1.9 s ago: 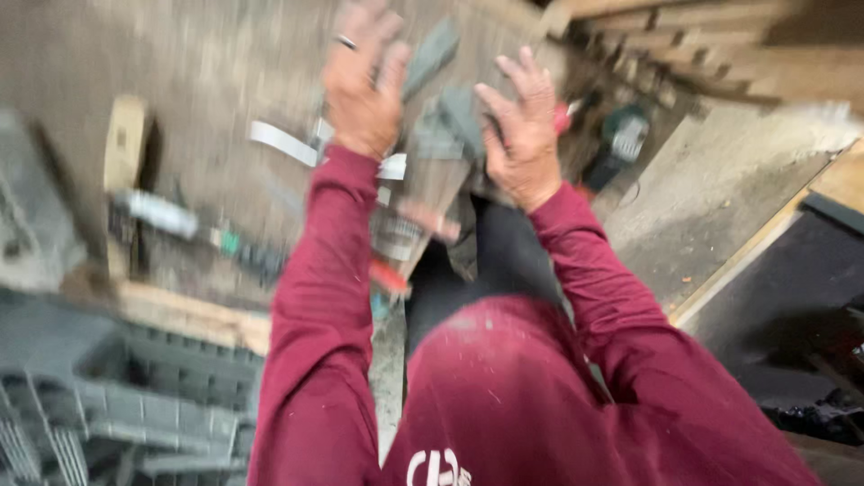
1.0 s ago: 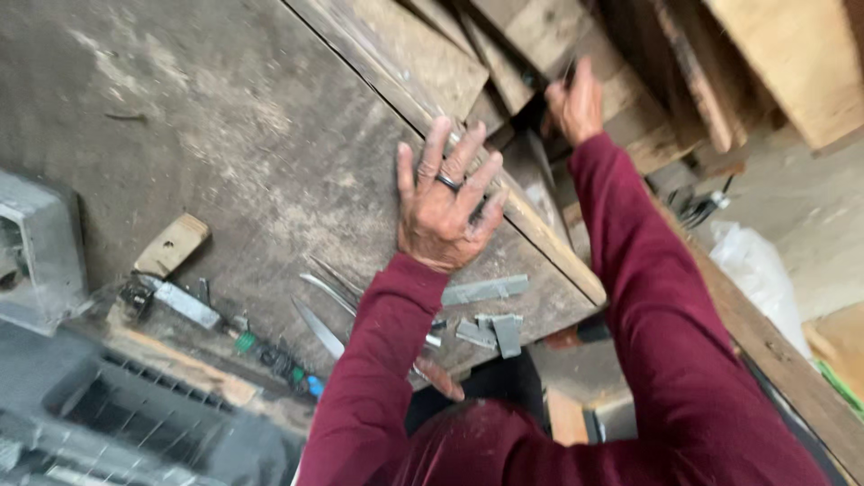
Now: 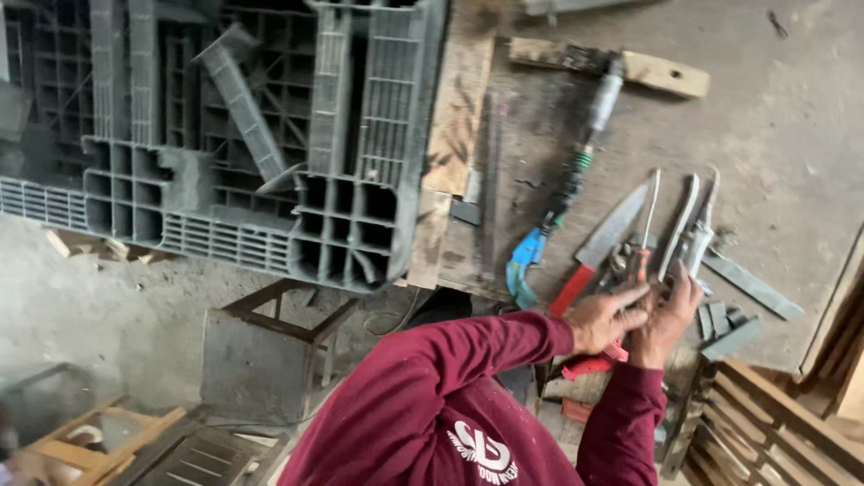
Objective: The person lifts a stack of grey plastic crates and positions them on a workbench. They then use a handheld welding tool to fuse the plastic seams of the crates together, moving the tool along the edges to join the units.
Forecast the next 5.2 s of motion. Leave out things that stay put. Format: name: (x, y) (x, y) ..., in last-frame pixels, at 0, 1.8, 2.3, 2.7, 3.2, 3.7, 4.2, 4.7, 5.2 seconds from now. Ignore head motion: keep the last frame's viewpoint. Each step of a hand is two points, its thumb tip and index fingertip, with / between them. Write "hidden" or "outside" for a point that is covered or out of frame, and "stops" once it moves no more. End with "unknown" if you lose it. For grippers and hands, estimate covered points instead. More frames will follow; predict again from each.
orange-handled screwdriver: (647, 240) hidden (583, 198) stops
hand saw with white handle: hidden hidden outside (415, 49) (487, 96) (530, 153) (284, 137) stops
left hand: (646, 312)/(649, 282) outside outside unknown

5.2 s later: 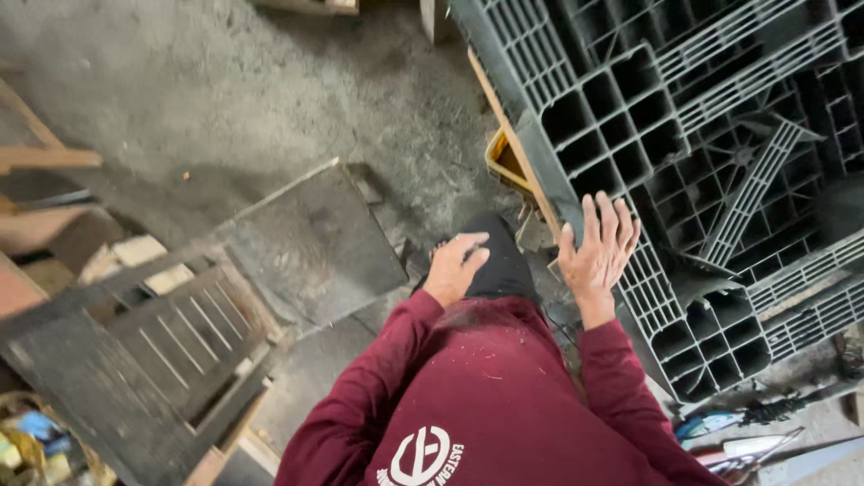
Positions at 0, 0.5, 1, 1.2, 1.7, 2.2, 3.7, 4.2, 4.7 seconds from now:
left hand: (484, 254)/(484, 237) (489, 218)/(498, 201) (527, 182)/(538, 170) (571, 169)/(582, 156) (644, 163)/(668, 135) (696, 173)/(710, 151) (743, 149)/(754, 115) (786, 210)/(792, 175) (780, 243)/(789, 209)
right hand: (568, 226)/(587, 197) (509, 208)/(513, 187) (540, 189)/(555, 155) (561, 196)/(585, 164) (647, 197)/(674, 174) (697, 223)/(719, 212) (690, 286)/(709, 282) (717, 339)/(742, 338) (719, 345)/(737, 345)

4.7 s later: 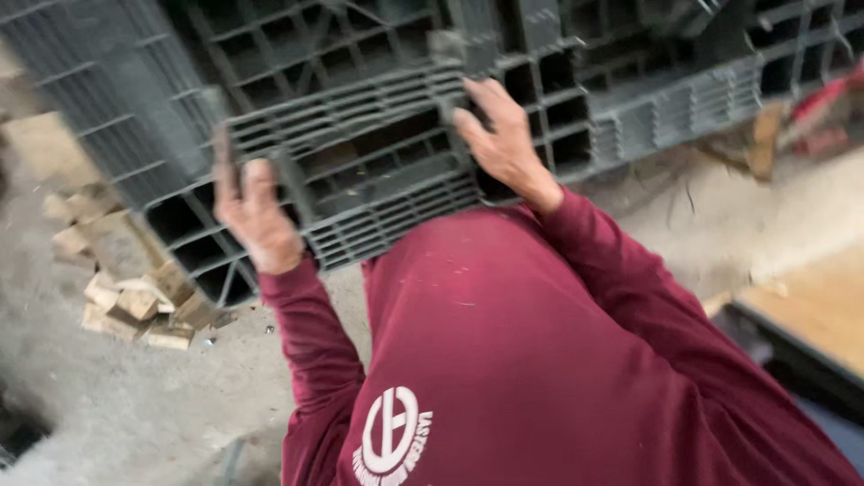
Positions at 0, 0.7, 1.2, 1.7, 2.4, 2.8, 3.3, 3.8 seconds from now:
grey ribbed plastic slat piece: (344, 115) (389, 118) (368, 107) (341, 139) (323, 144) (352, 178) (332, 183) (393, 187)
left hand: (254, 168)/(225, 132) (302, 195)/(221, 164) (265, 182)/(209, 162) (299, 199)/(260, 178) (328, 235)/(269, 194) (308, 249)/(274, 213) (264, 236)/(259, 214) (304, 230)/(298, 204)
right hand: (458, 111)/(464, 79) (442, 132)/(453, 87) (451, 129)/(455, 75) (460, 134)/(461, 107) (463, 122)/(457, 111) (487, 159)/(488, 155) (458, 169)/(455, 154) (497, 174)/(507, 181)

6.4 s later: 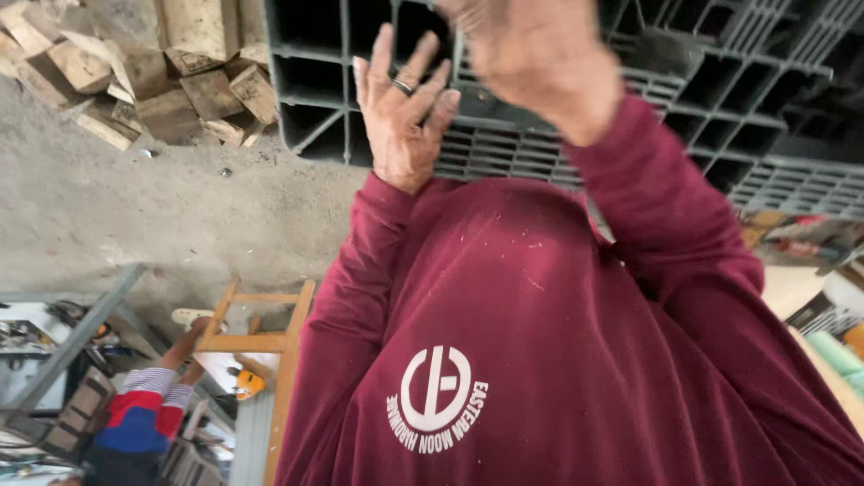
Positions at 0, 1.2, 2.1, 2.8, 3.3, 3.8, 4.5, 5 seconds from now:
grey ribbed plastic slat piece: (635, 84) (635, 84) (635, 84) (423, 42) (454, 42) (618, 58) (553, 56) (551, 56)
left hand: (452, 93)/(444, 65) (437, 100)/(410, 58) (448, 117)/(400, 52) (509, 62)/(503, 42) (529, 59)/(506, 37) (579, 66)/(561, 31) (631, 84)/(605, 73) (596, 82)/(558, 59)
right hand: (456, 17)/(452, 0) outside/(520, 3) (543, 60)/(533, 45) unknown

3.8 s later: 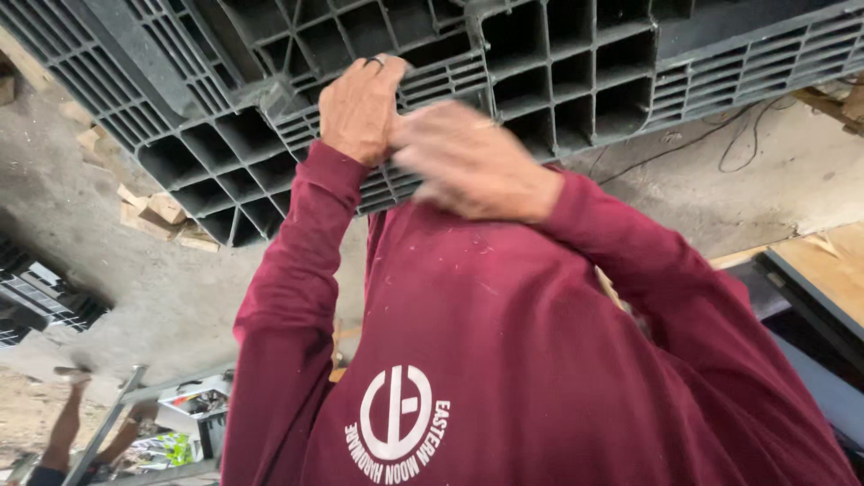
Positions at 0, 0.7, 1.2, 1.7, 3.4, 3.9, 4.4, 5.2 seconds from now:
grey ribbed plastic slat piece: (405, 92) (360, 108) (360, 108) hidden (354, 149) (354, 149) (354, 149) hidden
left hand: (430, 90)/(405, 64) (516, 77)/(502, 70) (496, 83)/(454, 73) unknown
right hand: (423, 185)/(409, 147) (525, 115)/(525, 92) (519, 132)/(534, 116) (496, 88)/(514, 81) unknown

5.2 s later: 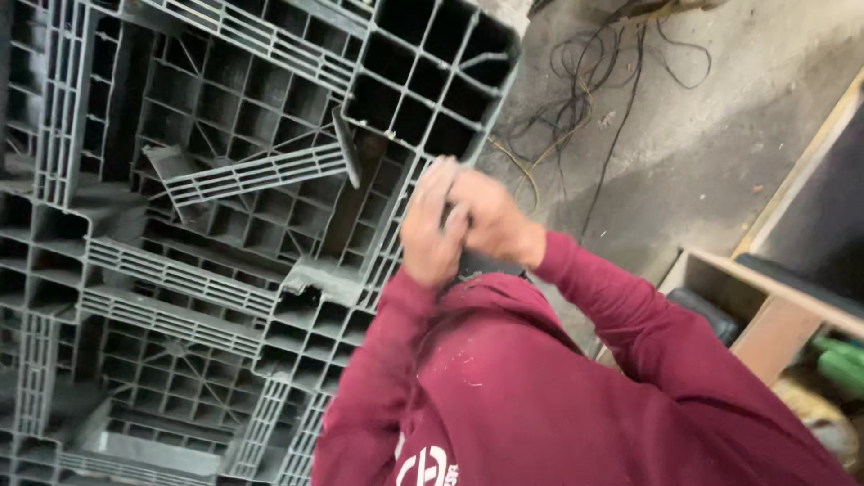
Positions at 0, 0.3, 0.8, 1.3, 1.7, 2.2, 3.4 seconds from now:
green-handled plastic welding iron: hidden hidden outside outside (479, 12) (582, 117) (526, 294)
left hand: (459, 208)/(449, 172) (495, 89)/(493, 54) (464, 39)/(440, 27) (465, 60)/(457, 82) (448, 64)/(440, 80) (532, 192)/(520, 192) (436, 329)/(434, 348)
right hand: (444, 215)/(438, 200) (487, 92)/(488, 87) (456, 24)/outside (450, 13)/outside (501, 41)/(488, 32) (587, 144)/(574, 127) (563, 309)/(566, 301)

